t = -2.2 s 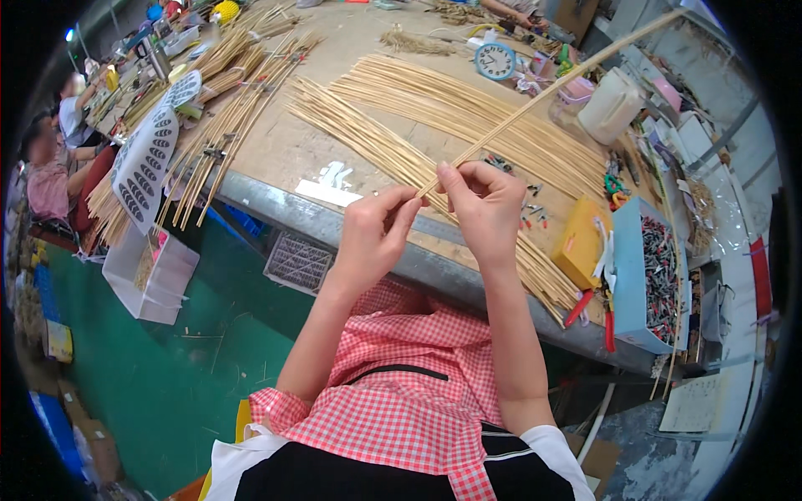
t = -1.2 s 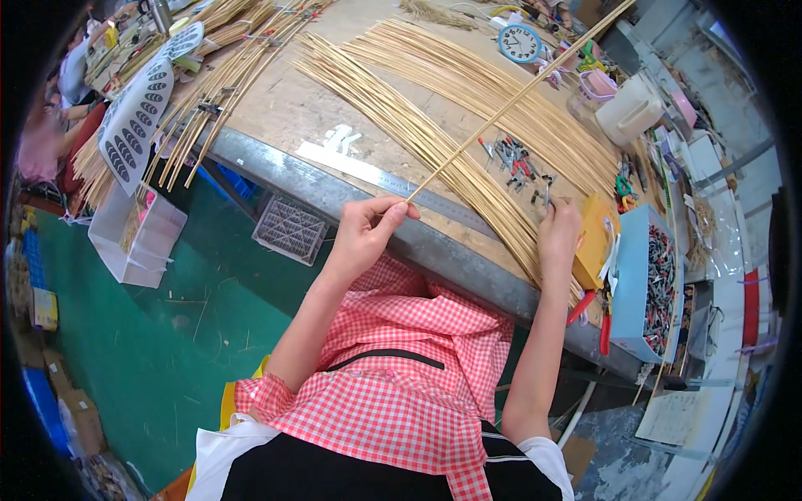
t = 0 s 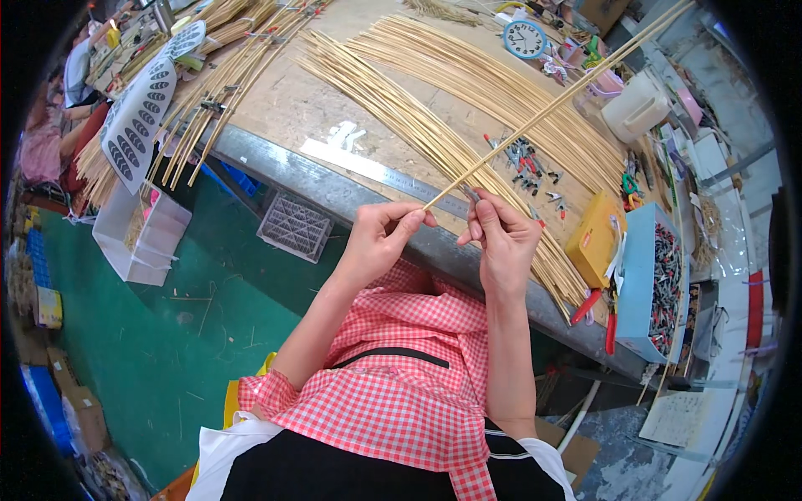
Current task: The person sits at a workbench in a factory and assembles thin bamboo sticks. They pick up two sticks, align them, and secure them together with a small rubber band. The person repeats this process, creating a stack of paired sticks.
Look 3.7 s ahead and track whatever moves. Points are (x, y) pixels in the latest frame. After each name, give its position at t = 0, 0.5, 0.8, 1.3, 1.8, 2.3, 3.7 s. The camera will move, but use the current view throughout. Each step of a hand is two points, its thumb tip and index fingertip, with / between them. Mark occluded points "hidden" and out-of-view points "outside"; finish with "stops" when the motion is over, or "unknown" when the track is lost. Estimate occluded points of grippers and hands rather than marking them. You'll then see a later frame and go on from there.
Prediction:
bundle of thin bamboo sticks: (541, 114) (551, 121) (573, 172) (553, 176) (476, 203) (496, 218) (453, 195)
small metal clip with dark tips: (470, 194) (467, 193) (467, 229) hidden hidden hidden hidden
left hand: (424, 214)/(429, 222) (423, 219)/(427, 225) (419, 231)/(422, 241) (408, 225)/(415, 205) (409, 233)/(410, 222) (422, 243)/(428, 242) (411, 215)/(415, 214)
right hand: (479, 201)/(473, 188) (474, 203)/(466, 192) (529, 187)/(521, 167) (389, 240)/(383, 235) (479, 212)/(474, 196) (447, 229)/(442, 221) (442, 235)/(437, 220)

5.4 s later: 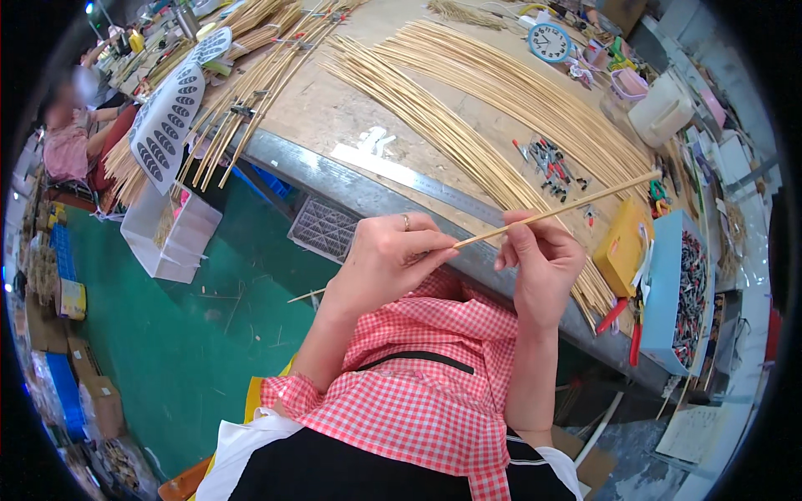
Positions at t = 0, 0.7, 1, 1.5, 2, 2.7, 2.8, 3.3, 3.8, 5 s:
bundle of thin bamboo sticks: (474, 239) (452, 233) (429, 230) (415, 225) (413, 216) (409, 226) (410, 230) (418, 238) (463, 223) (258, 68)
small metal clip with red tips: hidden hidden hidden hidden (475, 213) (462, 220) (462, 222) (467, 238) (617, 252) hidden
left hand: (445, 253)/(448, 241) (440, 236)/(441, 246) (439, 228)/(443, 234) (430, 219)/(433, 226) (424, 212)/(427, 213) (436, 216)/(437, 213) (440, 219)/(441, 216) (442, 229)/(446, 232) (344, 185)/(348, 171) (202, 142)/(205, 128)
right hand: (513, 226)/(509, 215) (570, 196)/(566, 189) (589, 224)/(593, 222) (594, 220)/(593, 219) (483, 229)/(474, 207) (467, 230)/(458, 212) (468, 230)/(458, 214) (480, 237)/(481, 209) (644, 237)/(631, 231) (638, 237)/(633, 223)

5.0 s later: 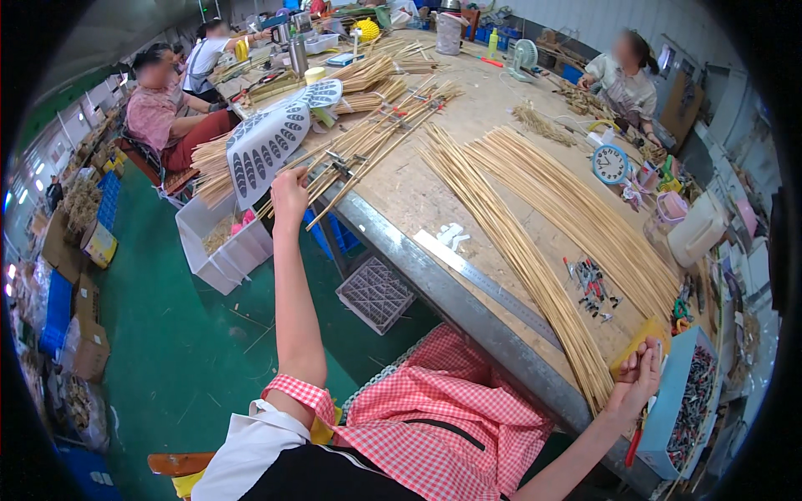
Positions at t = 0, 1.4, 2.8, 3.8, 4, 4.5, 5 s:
bundle of thin bamboo sticks: hidden hidden (472, 241) (441, 267) (440, 271) (440, 282) (426, 277)
left hand: (299, 180)/(305, 169) (499, 313)/(505, 296) (461, 268)/(470, 246) (429, 255)/(437, 243) (425, 255)/(434, 241) (423, 256)/(430, 246) (415, 259)/(423, 251)
right hand: (652, 351)/(651, 339) (627, 284)/(628, 279) (552, 355)/(554, 354) (545, 381)/(546, 356) (539, 380)/(538, 358) (518, 386)/(518, 368) (562, 344)/(566, 341)

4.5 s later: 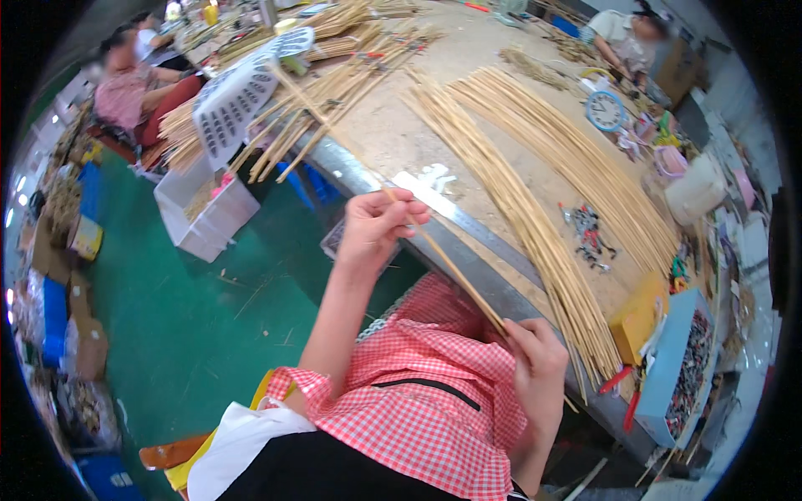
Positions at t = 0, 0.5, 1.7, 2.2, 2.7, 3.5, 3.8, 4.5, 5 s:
bundle of thin bamboo sticks: (420, 230) (404, 225) (421, 215) (416, 223) (408, 222) (610, 216) (590, 214) (578, 190) (562, 160)
left hand: (399, 201)/(407, 191) (390, 206)/(398, 197) (408, 200)/(417, 189) (400, 202)/(410, 192) (394, 201)/(402, 187) (547, 261)/(557, 247) (516, 273)/(525, 261) (477, 246)/(487, 238) (473, 242)/(481, 245)
right hand: (512, 343)/(512, 323) (557, 294)/(562, 291) (520, 322)/(516, 305) (499, 332)/(503, 324) (477, 337)/(478, 329) (593, 230)/(595, 212) (547, 260)/(548, 250) (558, 229)/(548, 231) (616, 272)/(615, 265)

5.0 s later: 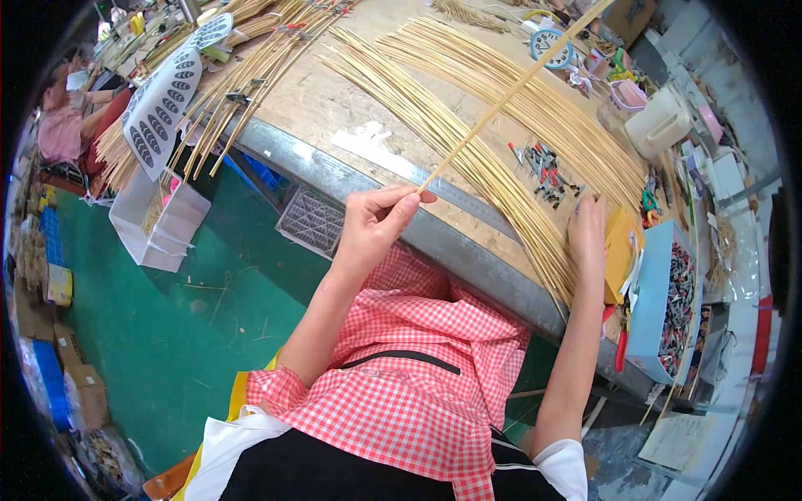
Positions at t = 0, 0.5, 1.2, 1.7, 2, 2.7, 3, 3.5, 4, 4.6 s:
bundle of thin bamboo sticks: (508, 96) (545, 109) (557, 122) (568, 130) (569, 127) (640, 226) (628, 218) (582, 201) (583, 211) (577, 218)
small silver metal clip: hidden (490, 217) (473, 204) (475, 205) (470, 204) (492, 271) (450, 269) hidden hidden hidden
left hand: (419, 197)/(429, 198) (431, 208)/(440, 205) (435, 213)/(445, 207) (437, 217)/(446, 210) (433, 219)/(441, 214) (456, 261)/(460, 265) (443, 243)/(458, 218) (448, 259)/(453, 243) (445, 261)/(449, 248) (446, 264)/(450, 251)
right hand: (584, 212)/(582, 204) (498, 225)/(488, 202) (487, 207)/(474, 196) (489, 205)/(474, 198) (480, 210)/(469, 199) (547, 239)/(544, 231) (495, 237)/(493, 230) (416, 261)/(417, 263) (410, 265)/(409, 259) (410, 267)/(407, 259)

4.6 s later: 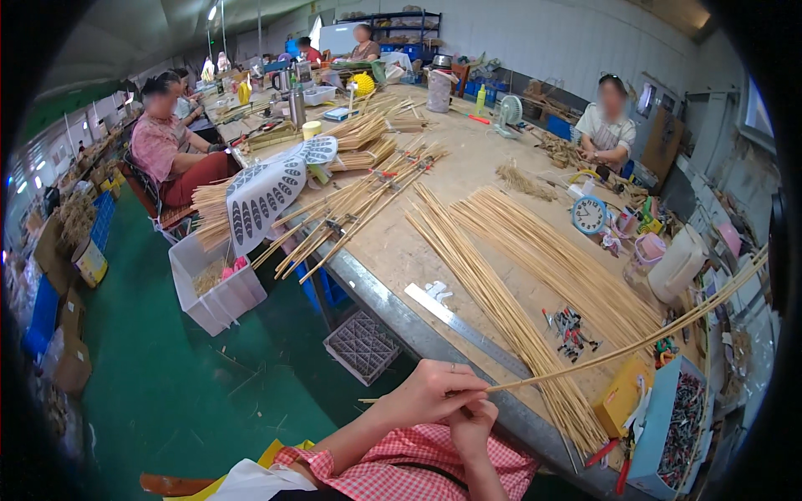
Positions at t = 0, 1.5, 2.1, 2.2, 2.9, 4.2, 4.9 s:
bundle of thin bamboo sticks: (583, 366) (541, 394) (579, 382) (579, 382) (579, 355) (518, 337) (510, 347)
left hand: (478, 396)/(482, 387) (477, 401)/(481, 393) (477, 399)/(484, 391) (476, 399)/(482, 392) (474, 384)/(474, 392) (474, 359)/(476, 361) (480, 361)/(483, 362)
right hand: (447, 398)/(447, 392) (535, 391)/(531, 392) (509, 394)/(507, 388) (507, 393)/(505, 387) (513, 384)/(509, 377) (503, 377)/(500, 365) (542, 412)/(541, 392)

